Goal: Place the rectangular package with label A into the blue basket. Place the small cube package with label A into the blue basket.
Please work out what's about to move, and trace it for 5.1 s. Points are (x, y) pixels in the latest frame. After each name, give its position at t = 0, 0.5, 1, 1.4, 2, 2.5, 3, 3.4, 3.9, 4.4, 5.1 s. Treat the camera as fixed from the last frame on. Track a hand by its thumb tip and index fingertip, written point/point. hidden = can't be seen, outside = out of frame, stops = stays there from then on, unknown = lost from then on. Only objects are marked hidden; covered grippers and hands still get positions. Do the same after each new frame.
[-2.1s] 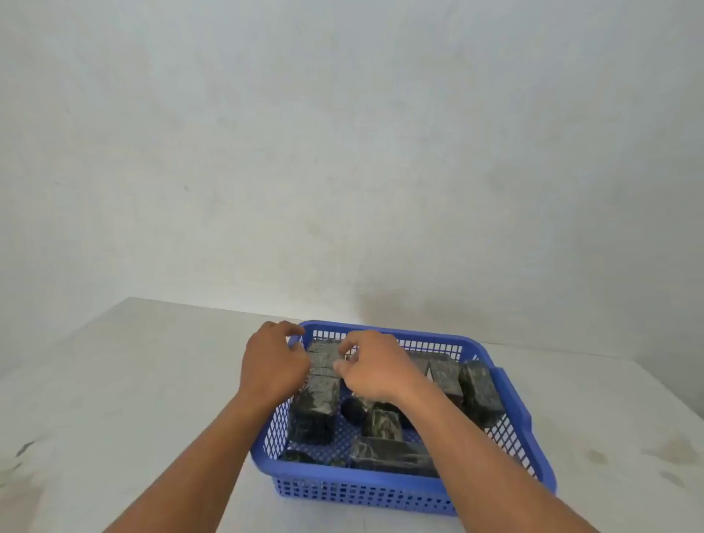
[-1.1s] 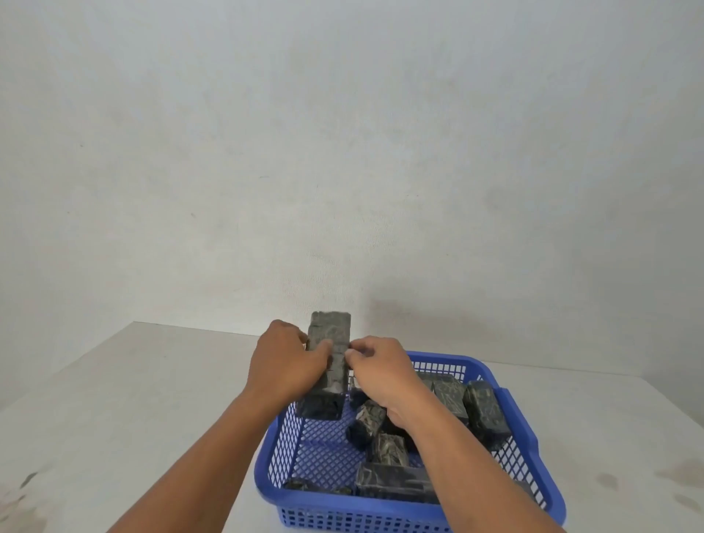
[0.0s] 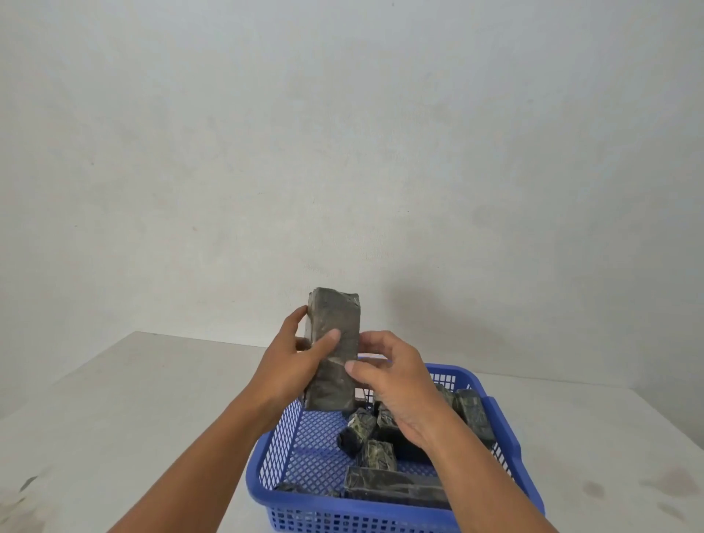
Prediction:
thick olive-black rectangular package labeled A: (332, 351) (326, 351) (340, 337) (335, 332) (318, 397) (310, 405) (314, 414) (318, 418) (319, 412) (317, 422) (314, 428)
left hand: (336, 326)/(315, 303) (304, 324)/(326, 322) (301, 338)/(299, 329) (303, 337)/(301, 324) (308, 360)/(310, 365) (305, 386)/(303, 367) (316, 397)/(308, 391) (320, 401)/(311, 386) (326, 383)/(320, 365) (336, 386)/(341, 375) (340, 389)/(340, 377)
right hand: (342, 364)/(349, 338) (329, 375)/(347, 328) (370, 373)/(354, 301) (372, 344)/(364, 291) (358, 377)/(323, 350) (349, 377)/(319, 367) (333, 403)/(325, 382) (314, 449)/(326, 386) (395, 354)/(385, 343) (349, 395)/(349, 381) (339, 430)/(354, 405)

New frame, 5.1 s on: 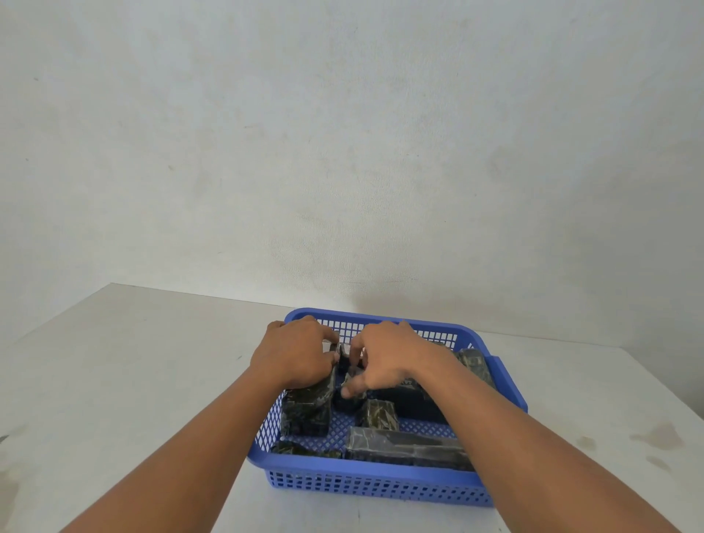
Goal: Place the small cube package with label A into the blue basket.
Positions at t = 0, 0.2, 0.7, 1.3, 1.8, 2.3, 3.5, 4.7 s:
small dark cube package labeled A: (351, 390) (352, 386) (361, 365) (362, 347) (351, 379) (354, 375) hidden hidden
medium dark block package labeled A: (475, 367) (475, 367) (475, 367) (475, 367) (475, 367) (475, 367) (536, 390) (562, 470)
left hand: (339, 347)/(339, 335) (338, 347)/(339, 335) (338, 346)/(339, 335) (333, 348)/(337, 334) (336, 349)/(337, 335) (338, 349)/(335, 334) (427, 372)/(425, 351) (417, 365)/(417, 349)
right hand: (339, 389)/(354, 363) (346, 394)/(349, 359) (380, 371)/(338, 341) (375, 354)/(370, 328) (364, 376)/(372, 372) (346, 375)/(365, 355) (491, 370)/(487, 334) (544, 434)/(551, 398)

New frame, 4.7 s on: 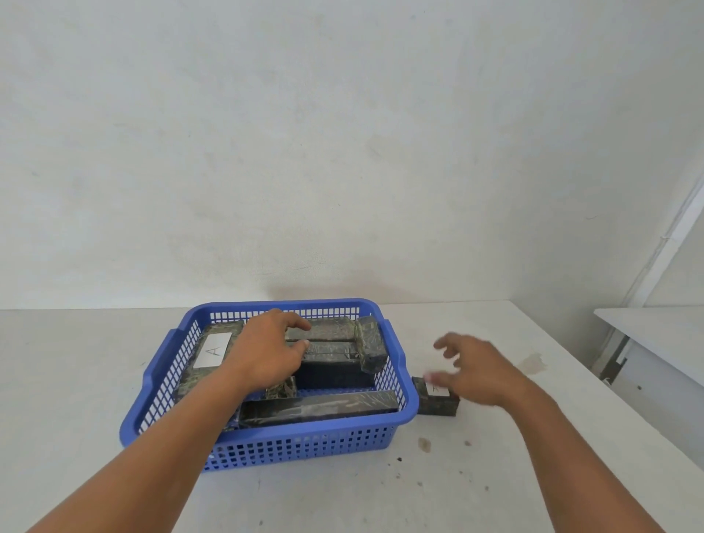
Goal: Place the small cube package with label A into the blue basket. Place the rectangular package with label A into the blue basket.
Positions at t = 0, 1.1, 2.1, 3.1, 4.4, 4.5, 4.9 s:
small oblong dark package labeled A: (371, 343) (354, 317) (344, 335) (350, 389) stops
dark rectangular package labeled A: (333, 358) (333, 358) (333, 358) (333, 358) (321, 318) stops
left hand: (309, 337)/(310, 323) (315, 314)/(309, 291) (321, 326)/(318, 311) (283, 326)/(289, 316) (283, 315)/(282, 295) (277, 307)/(278, 291) (281, 311)/(279, 283)
right hand: (422, 377)/(431, 346) (362, 335)/(352, 307) (353, 350)/(345, 317) (366, 383)/(357, 367) (350, 318)/(342, 303) (347, 338)/(339, 303) (356, 313)/(350, 295)

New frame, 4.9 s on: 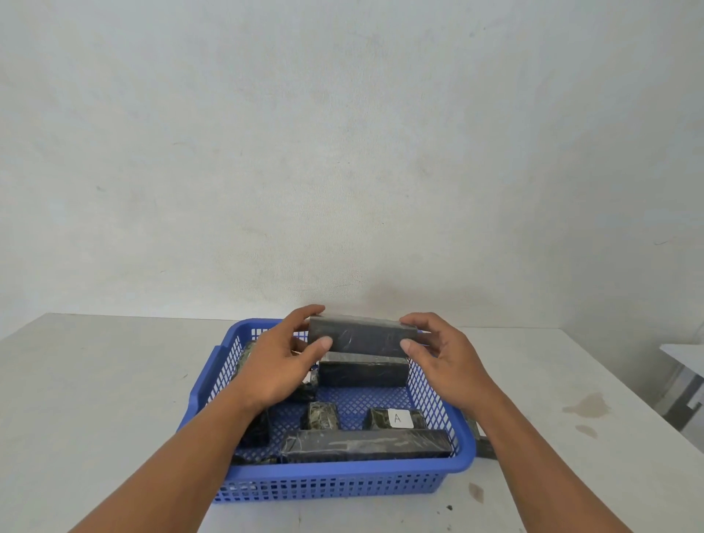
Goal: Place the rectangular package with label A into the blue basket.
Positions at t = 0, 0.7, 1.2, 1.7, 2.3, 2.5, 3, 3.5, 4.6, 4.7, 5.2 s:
dark rectangular package labeled A: (364, 337) (353, 336) (361, 358) (366, 388) stops
dark rectangular package labeled A: (363, 371) (363, 371) (363, 371) (363, 371) (352, 350) (349, 345) (351, 318) (355, 325) (350, 324) (356, 338) (354, 350)
left hand: (327, 335)/(326, 305) (327, 339)/(308, 304) (334, 349)/(328, 325) (333, 371)/(333, 366) (327, 365)/(328, 355) (317, 355)/(318, 342) (331, 333)/(313, 286) (322, 326)/(306, 294) (316, 316)/(309, 315) (300, 317)/(302, 317) (292, 330)/(292, 313)
right hand: (403, 340)/(399, 322) (393, 342)/(399, 309) (390, 372)/(383, 334) (396, 392)/(394, 377) (386, 363)/(387, 344) (385, 359)/(386, 343) (395, 317)/(392, 308) (397, 326)/(396, 302) (372, 347)/(369, 303) (378, 354)/(372, 317) (376, 362)/(374, 340)

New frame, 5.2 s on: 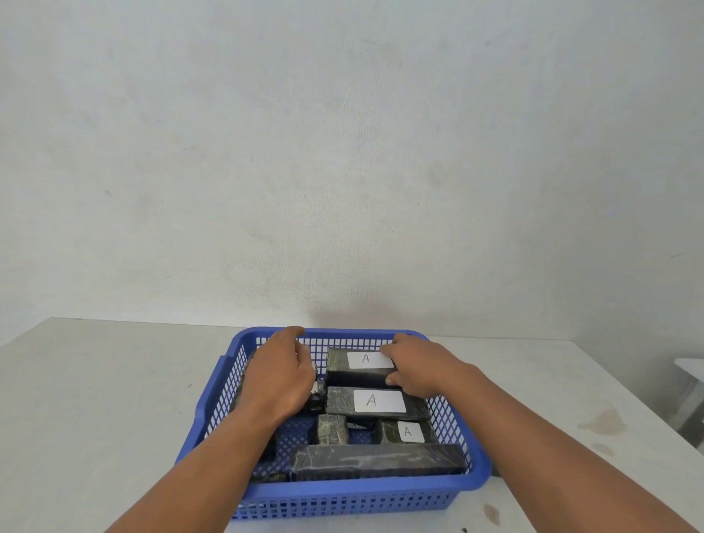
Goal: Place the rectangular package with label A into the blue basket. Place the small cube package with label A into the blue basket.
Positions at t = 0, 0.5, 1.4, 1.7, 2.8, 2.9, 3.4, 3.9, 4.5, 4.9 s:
dark rectangular package labeled A: (377, 403) (377, 403) (367, 394) (348, 397) stops
dark rectangular package labeled A: (367, 364) (362, 364) (343, 373) stops
small dark cube package labeled A: (331, 430) (331, 430) (331, 430) (331, 430) (329, 360) (332, 354) (333, 354) (330, 355) (309, 388) (302, 415)
left hand: (301, 341)/(301, 323) (312, 353)/(320, 341) (307, 353)/(320, 343) (277, 334)/(295, 328) (324, 372)/(325, 339) (321, 361)/(325, 333) (326, 374)/(317, 327) (320, 366)/(322, 338) (278, 330)/(287, 312) (259, 347)/(268, 335)
right hand: (386, 374)/(383, 351) (368, 371)/(365, 349) (367, 397)/(363, 379) (341, 392)/(325, 382) (342, 359)/(338, 328) (340, 369)/(339, 326) (344, 363)/(346, 328) (345, 362)/(343, 322) (315, 398)/(314, 358) (304, 427)/(306, 389)

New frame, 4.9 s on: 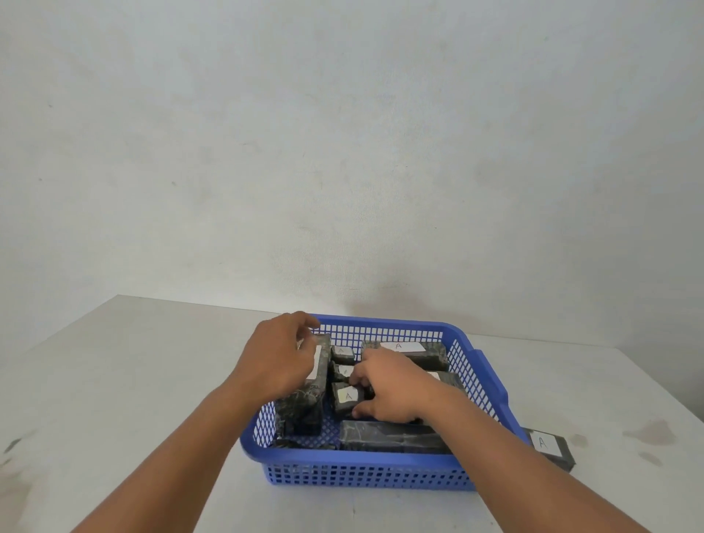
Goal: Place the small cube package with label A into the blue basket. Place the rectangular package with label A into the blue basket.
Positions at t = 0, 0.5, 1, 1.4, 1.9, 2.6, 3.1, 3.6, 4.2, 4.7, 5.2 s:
small oblong dark package labeled A: (442, 419) (442, 419) (442, 419) (444, 420) (446, 414) (489, 444) stops
large flat black package labeled A: (400, 436) (400, 436) (424, 438) (426, 441) (426, 441) (425, 436) (428, 392) (420, 391) (421, 432) (411, 435) (405, 435)
left hand: (311, 330)/(319, 320) (333, 358)/(343, 346) (387, 429)/(388, 419) (385, 433)/(389, 421) (387, 435)/(389, 422) (387, 420)/(390, 410) (372, 360)/(380, 339) (360, 351)/(366, 355) (373, 404)/(377, 413) (375, 428)/(370, 413) (316, 427)/(329, 415)
right hand: (349, 408)/(349, 373) (371, 379)/(365, 351) (459, 419)/(449, 407) (451, 419)/(442, 406) (457, 409)/(458, 407) (449, 387)/(446, 389) (468, 370)/(454, 360) (461, 417)/(442, 356) (449, 425)/(437, 412) (442, 448)/(432, 424) (431, 437)/(427, 417)

